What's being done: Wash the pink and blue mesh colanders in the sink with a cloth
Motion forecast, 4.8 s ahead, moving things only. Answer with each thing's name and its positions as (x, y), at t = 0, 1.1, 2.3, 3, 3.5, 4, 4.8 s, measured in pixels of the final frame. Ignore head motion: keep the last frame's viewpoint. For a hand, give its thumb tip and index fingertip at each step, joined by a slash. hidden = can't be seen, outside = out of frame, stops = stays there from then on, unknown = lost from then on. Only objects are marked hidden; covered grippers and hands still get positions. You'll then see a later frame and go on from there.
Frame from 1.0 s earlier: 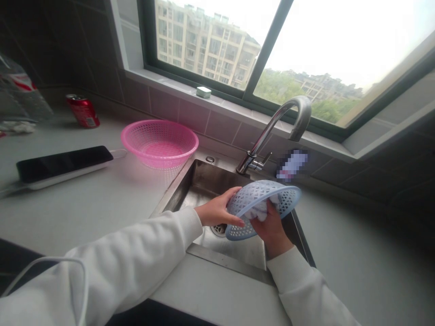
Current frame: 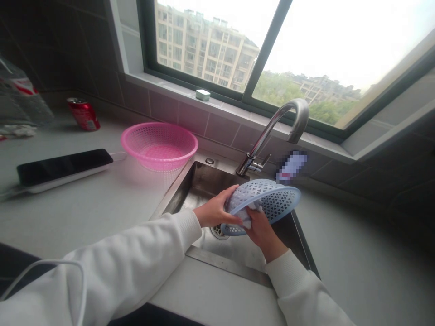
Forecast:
blue mesh colander: (262, 204) (255, 212) (244, 215) (256, 218) (249, 204) (259, 218) (250, 211)
white and grey cloth: (245, 213) (256, 211) (264, 207) (231, 210) (251, 199) (232, 212) (262, 194)
left hand: (244, 226)/(240, 185) (216, 173)/(230, 179) (238, 202)/(228, 194) (226, 190)/(230, 197) (228, 188)/(231, 184) (243, 206)/(240, 193) (235, 214)/(233, 187)
right hand: (246, 201)/(245, 196) (256, 198)/(252, 196) (258, 198)/(254, 195) (228, 216)/(231, 200) (254, 207)/(253, 196) (232, 215)/(229, 198) (265, 202)/(268, 193)

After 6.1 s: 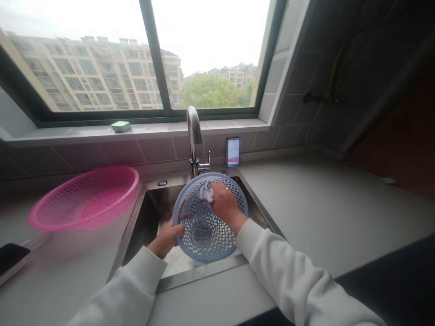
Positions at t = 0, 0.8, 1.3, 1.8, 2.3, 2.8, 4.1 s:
blue mesh colander: (209, 218) (203, 206) (203, 205) (207, 207) (213, 208) (178, 187) (182, 198)
white and grey cloth: (207, 193) (196, 212) (194, 217) (191, 222) (191, 214) (236, 181) (206, 217)
left hand: (186, 229)/(188, 223) (183, 225)/(188, 210) (181, 223)/(183, 203) (183, 225)/(185, 206) (187, 228)/(189, 206) (167, 214)/(169, 200) (191, 224)/(193, 225)
right hand: (210, 200)/(208, 190) (202, 215)/(199, 207) (200, 220)/(196, 212) (198, 221)/(193, 215) (198, 216)/(188, 206) (232, 184)/(241, 177) (206, 220)/(206, 207)

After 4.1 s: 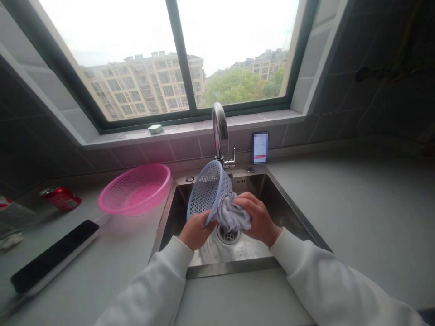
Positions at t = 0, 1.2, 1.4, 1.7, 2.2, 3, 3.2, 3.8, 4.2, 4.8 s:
blue mesh colander: (208, 194) (220, 214) (222, 215) (216, 217) (216, 220) (218, 215) (215, 219) (220, 214) (219, 212) (217, 216)
white and grey cloth: (232, 214) (226, 221) (243, 194) (226, 213) (227, 213) (238, 197) (232, 201) (245, 191) (246, 189) (240, 194)
left hand: (217, 220)/(219, 221) (226, 231)/(224, 217) (219, 219)/(222, 206) (217, 220)/(214, 215) (217, 215)/(212, 219) (213, 218)/(209, 218) (214, 212)/(207, 218) (212, 212)/(206, 219) (211, 207)/(206, 215) (212, 211)/(203, 218)
right hand: (232, 216)/(233, 204) (229, 220)/(224, 207) (241, 199)/(238, 189) (228, 218)/(224, 205) (229, 213)/(225, 203) (234, 205)/(232, 195) (234, 206)/(231, 195) (240, 197)/(239, 189) (244, 193)/(243, 185) (237, 201)/(235, 193)

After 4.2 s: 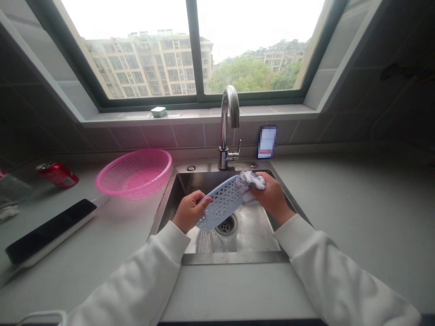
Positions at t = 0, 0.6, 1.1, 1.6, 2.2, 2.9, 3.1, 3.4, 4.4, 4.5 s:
blue mesh colander: (221, 203) (218, 207) (217, 212) (215, 208) (217, 212) (211, 217) (219, 210) (216, 212) (217, 218) (218, 214)
white and grey cloth: (251, 183) (244, 187) (240, 191) (231, 203) (241, 190) (227, 208) (244, 187) (235, 194) (248, 184) (252, 182)
left hand: (213, 198)/(207, 204) (213, 201)/(204, 207) (212, 206)/(212, 209) (213, 202)/(208, 207) (215, 198)/(213, 205) (214, 202)/(209, 209) (214, 202)/(209, 208) (213, 201)/(208, 208) (216, 201)/(213, 203) (212, 198)/(210, 200)
right hand: (248, 186)/(248, 178) (241, 194)/(239, 186) (238, 197)/(236, 189) (233, 204)/(231, 193) (240, 196)/(237, 188) (231, 207)/(228, 195) (239, 194)/(238, 187) (236, 199)/(233, 190) (249, 184)/(250, 179) (252, 182)/(254, 176)

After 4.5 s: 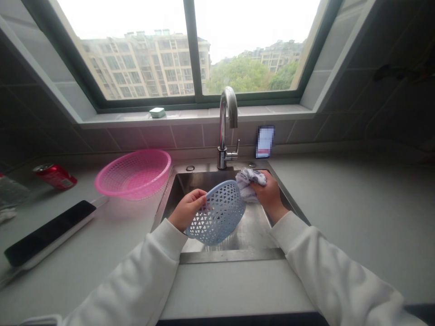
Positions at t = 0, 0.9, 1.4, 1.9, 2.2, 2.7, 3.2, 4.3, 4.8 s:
blue mesh colander: (217, 213) (220, 217) (219, 223) (222, 232) (222, 215) (216, 205) (216, 201) (214, 220) (215, 200)
white and grey cloth: (250, 181) (249, 181) (247, 182) (246, 182) (248, 181) (242, 184) (239, 186) (246, 183) (253, 180)
left hand: (211, 197)/(209, 200) (217, 211)/(215, 205) (208, 212)/(217, 206) (218, 235)/(205, 225) (217, 223)/(203, 219) (204, 190)/(199, 206) (200, 187)/(196, 204) (203, 192)/(197, 204) (209, 200)/(206, 195)
right hand: (251, 182)/(252, 176) (249, 184)/(251, 177) (247, 184)/(249, 178) (247, 184)/(248, 178) (250, 183)/(251, 176) (239, 192)/(239, 184) (235, 192)/(235, 184) (246, 185)/(247, 179) (253, 181)/(255, 176)

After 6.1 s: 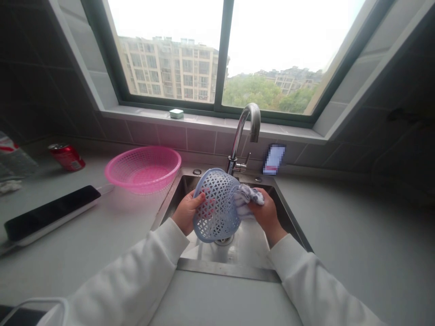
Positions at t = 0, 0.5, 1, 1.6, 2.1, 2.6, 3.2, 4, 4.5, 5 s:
blue mesh colander: (217, 206) (218, 204) (219, 207) (217, 219) (219, 222) (222, 220) (219, 216) (221, 215) (220, 215) (218, 212)
white and grey cloth: (247, 198) (251, 197) (254, 197) (244, 207) (243, 206) (248, 204) (245, 207) (249, 204) (245, 205) (251, 205)
left hand: (209, 194)/(208, 191) (208, 194)/(206, 191) (215, 200)/(214, 196) (226, 219)/(223, 216) (226, 223)/(223, 220) (225, 223)/(223, 221) (225, 219)/(221, 219) (224, 218)/(221, 216) (225, 217)/(221, 217) (218, 210)/(215, 210)
right hand: (245, 203)/(248, 194) (248, 200)/(250, 192) (251, 200)/(253, 191) (240, 212)/(240, 202) (242, 211)/(241, 201) (247, 207)/(245, 198) (241, 213)/(239, 202) (244, 209)/(243, 199) (241, 211)/(240, 201) (247, 210)/(246, 198)

